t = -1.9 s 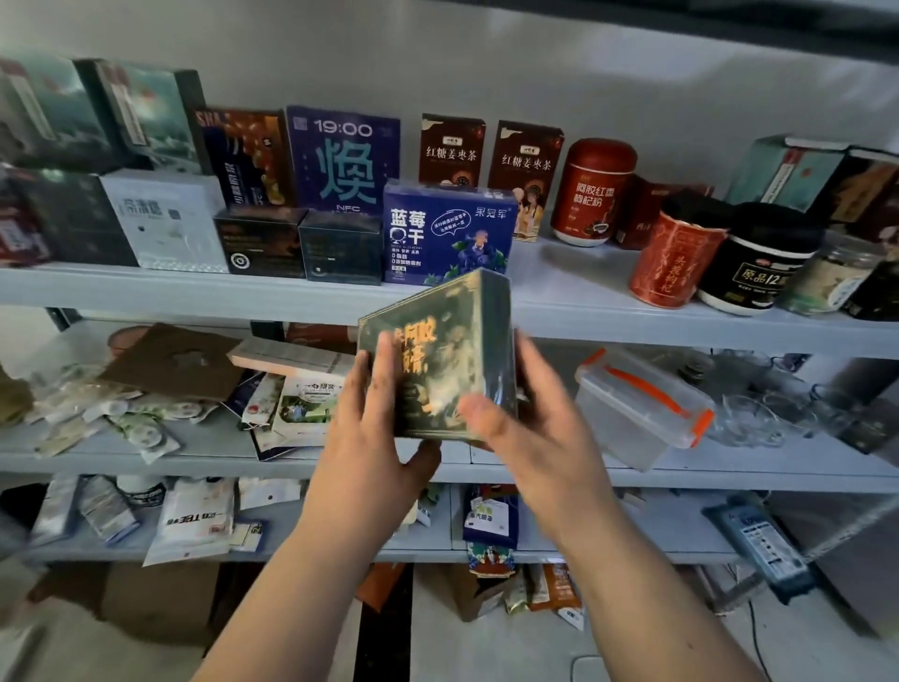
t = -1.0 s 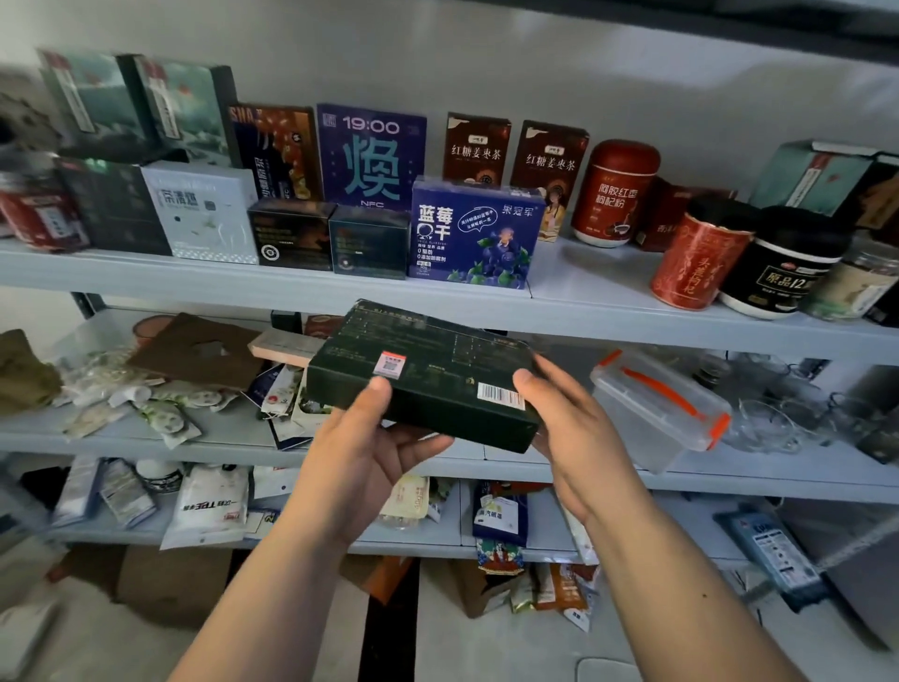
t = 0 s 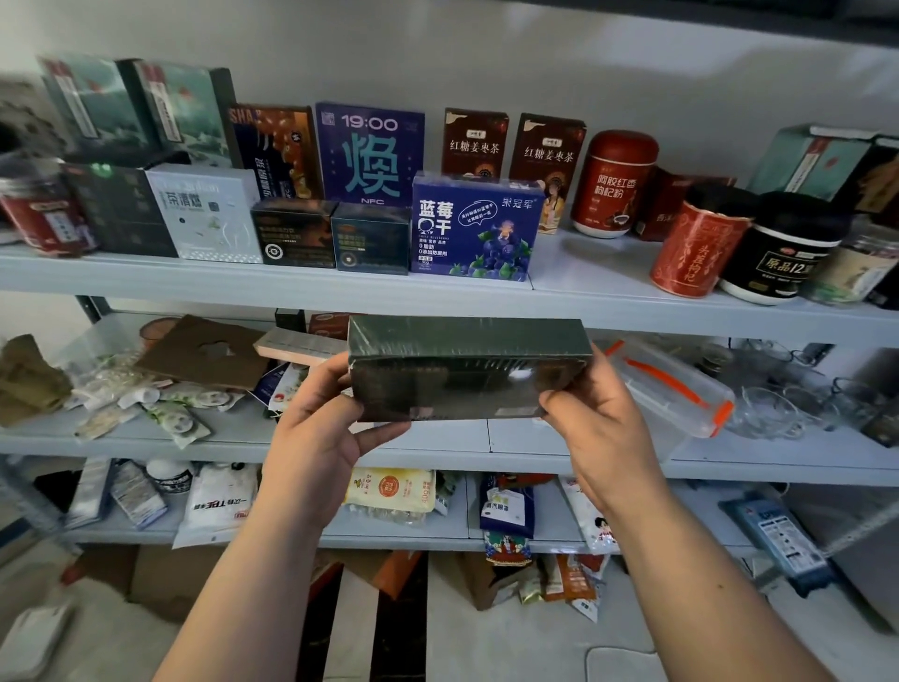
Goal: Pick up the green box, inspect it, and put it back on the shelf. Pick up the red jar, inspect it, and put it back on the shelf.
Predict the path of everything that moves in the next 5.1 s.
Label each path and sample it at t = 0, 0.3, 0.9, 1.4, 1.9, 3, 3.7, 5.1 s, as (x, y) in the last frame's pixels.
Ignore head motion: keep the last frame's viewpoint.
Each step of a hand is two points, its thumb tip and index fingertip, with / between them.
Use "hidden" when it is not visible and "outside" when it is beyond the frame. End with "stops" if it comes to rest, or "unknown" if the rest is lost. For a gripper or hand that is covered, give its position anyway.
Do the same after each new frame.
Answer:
dark green box with gold lettering: (468, 368) (477, 371) (494, 373) (461, 377) (456, 386) (535, 362) (580, 262) (533, 240)
left hand: (366, 406)/(379, 359) (374, 395)/(394, 369) (414, 390)/(408, 365) (425, 406)/(402, 358) (453, 393)/(484, 394) (519, 359)/(499, 333) (546, 308)/(538, 224) (752, 230)/(738, 164)
right hand: (536, 392)/(544, 332) (557, 391)/(545, 358) (571, 388)/(559, 359) (508, 366)/(507, 319) (484, 393)/(511, 325) (559, 361)/(572, 271) (615, 242)/(620, 183) (717, 322)/(760, 242)

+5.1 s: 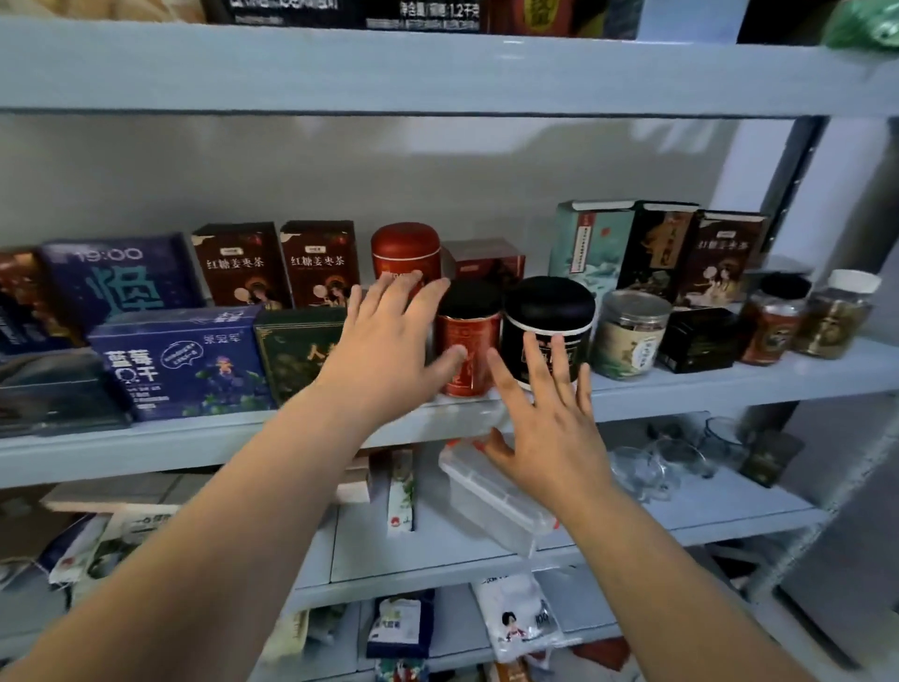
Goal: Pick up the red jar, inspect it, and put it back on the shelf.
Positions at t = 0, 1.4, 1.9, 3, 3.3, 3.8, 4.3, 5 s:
red jar with shiny label: (468, 345) (521, 438) (562, 440) (557, 465) (542, 486) (552, 497) (561, 532) (493, 503)
black jar lid: (468, 297) (510, 359) (554, 366) (546, 394) (560, 423) (568, 422) (613, 487) (555, 478)
left hand: (461, 344)/(441, 274) (513, 384)/(507, 357) (570, 407)/(544, 404) (553, 431)/(552, 438) (525, 457)/(563, 459) (522, 473)/(591, 501) (588, 548)/(534, 476) (487, 490)/(482, 470)
right hand: (473, 434)/(494, 344) (563, 530)/(553, 415) (627, 543)/(607, 425) (628, 548)/(699, 440) (628, 536)/(661, 436) (658, 576)/(662, 437) (634, 554)/(629, 441) (574, 512)/(551, 438)

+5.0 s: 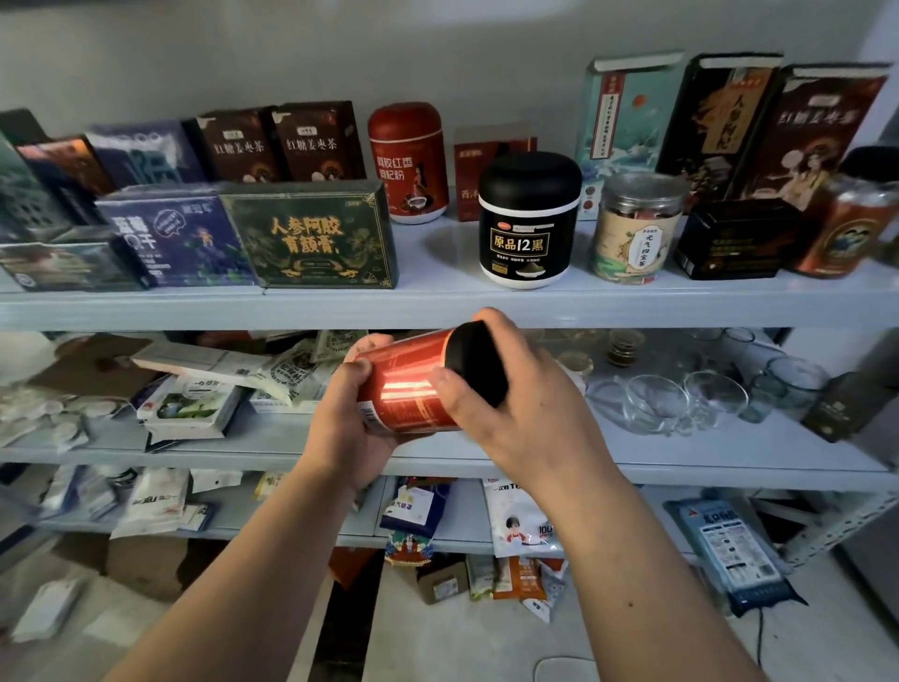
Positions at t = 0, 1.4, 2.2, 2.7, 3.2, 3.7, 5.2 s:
red jar with shiny label: (417, 381) (407, 387) (414, 389) (415, 392) (410, 376) (400, 372) (412, 372)
black jar lid: (479, 363) (479, 370) (486, 368) (489, 377) (523, 356) (529, 353) (487, 363)
left hand: (386, 357)/(405, 346) (361, 365)/(389, 351) (369, 366)/(402, 355) (376, 367)/(423, 385) (363, 358)/(423, 362) (362, 352)/(422, 353) (356, 331)/(396, 329)
right hand: (438, 377)/(467, 316) (439, 403)/(461, 300) (443, 398)/(467, 306) (450, 415)/(457, 319) (509, 363)/(502, 293) (522, 349)/(508, 289) (445, 403)/(462, 307)

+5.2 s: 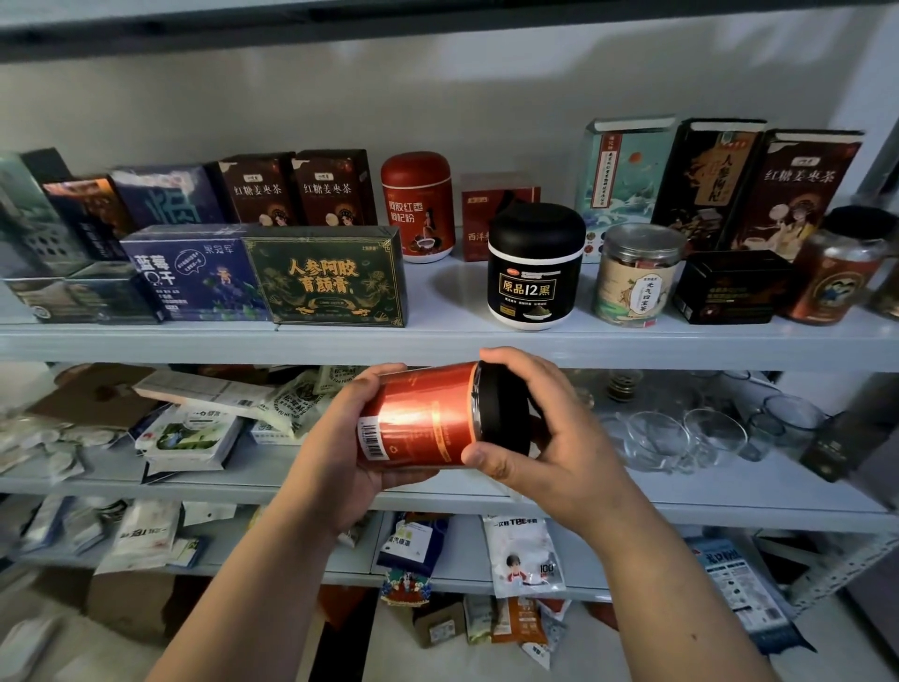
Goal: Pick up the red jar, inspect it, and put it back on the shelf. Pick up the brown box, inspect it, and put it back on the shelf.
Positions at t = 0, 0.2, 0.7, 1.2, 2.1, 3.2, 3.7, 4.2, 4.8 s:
red jar with shiny label: (428, 416) (425, 418) (430, 423) (429, 430) (434, 399) (441, 294) (430, 270) (407, 283) (407, 283)
black jar lid: (504, 411) (500, 416) (504, 407) (505, 427) (503, 371) (460, 249) (441, 226) (465, 224) (465, 224)
left hand: (373, 373)/(411, 371) (373, 373)/(410, 373) (382, 386)/(419, 388) (368, 382)/(403, 380) (366, 373)/(403, 370) (406, 371)/(406, 350) (362, 349)/(353, 294) (277, 287)/(258, 231) (200, 255)/(187, 199)
right hand: (465, 450)/(479, 356) (459, 459)/(470, 367) (467, 428)/(472, 364) (470, 472)/(479, 345) (494, 411)/(502, 340) (422, 285)/(438, 225) (423, 277)/(430, 218) (324, 253)/(331, 170) (237, 185)/(239, 111)

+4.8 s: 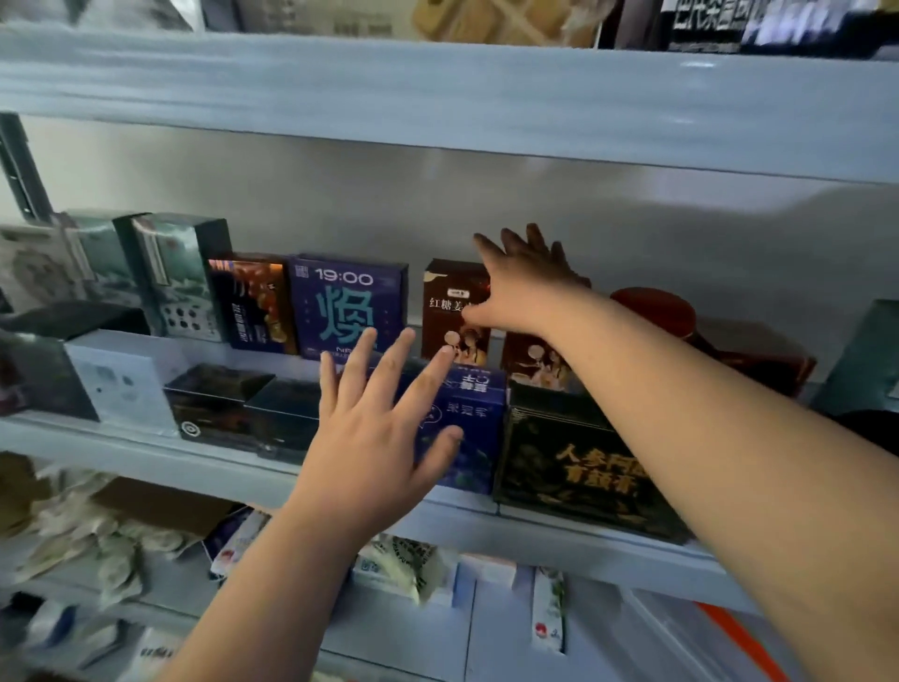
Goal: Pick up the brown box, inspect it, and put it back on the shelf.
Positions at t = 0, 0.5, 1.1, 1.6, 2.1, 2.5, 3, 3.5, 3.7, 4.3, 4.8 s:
brown ginger tea box: (457, 314) (452, 314) (443, 314) (511, 284) (678, 427) (424, 567) (249, 656) outside outside outside outside
left hand: (458, 423)/(444, 341) (424, 416)/(417, 357) (430, 409)/(421, 354) (460, 422)/(424, 340) (602, 574)/(467, 367) outside/(384, 596) outside/(167, 668) outside outside outside outside
right hand: (463, 310)/(479, 225) (453, 322)/(457, 268) (441, 326)/(424, 262) (523, 334)/(511, 253) (807, 519)/outside outside/(580, 513) outside outside outside outside/(282, 680) outside

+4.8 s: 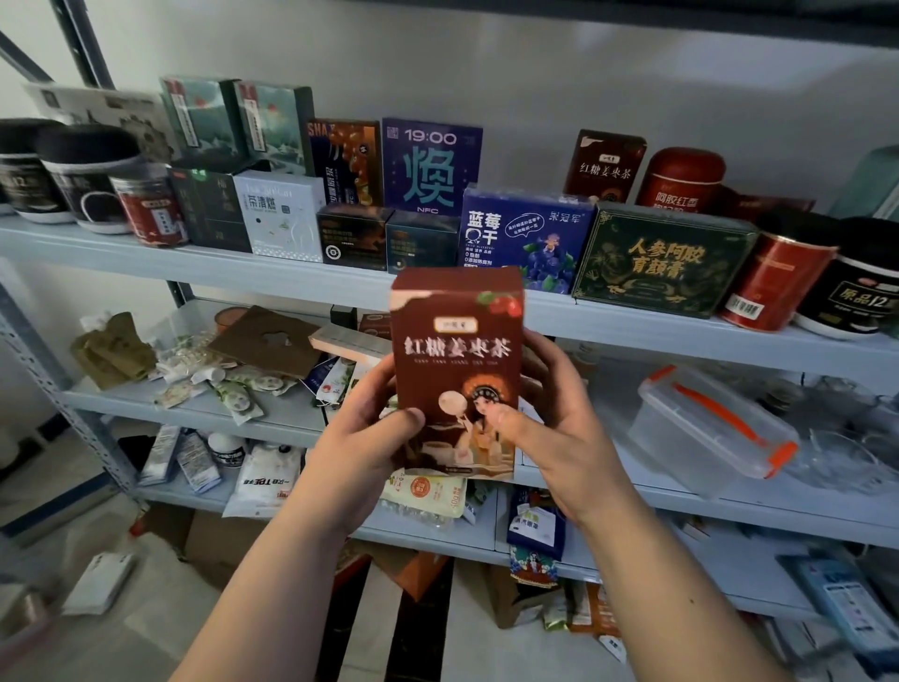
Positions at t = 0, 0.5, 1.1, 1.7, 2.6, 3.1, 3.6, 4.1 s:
brown ginger tea box: (457, 374) (445, 369) (424, 381) (473, 408) (472, 408) (480, 296) (561, 128) (534, 120)
left hand: (421, 418)/(421, 360) (401, 396)/(403, 359) (380, 381)/(446, 399) (430, 435)/(433, 392) (443, 450)/(416, 368) (449, 354)/(415, 251) (488, 201)/(467, 118) (515, 197)/(503, 140)
right hand: (486, 411)/(513, 333) (479, 386)/(492, 328) (463, 388)/(457, 360) (474, 425)/(505, 344) (469, 421)/(495, 332) (487, 348)/(499, 216) (574, 171)/(597, 63) (532, 137)/(536, 51)

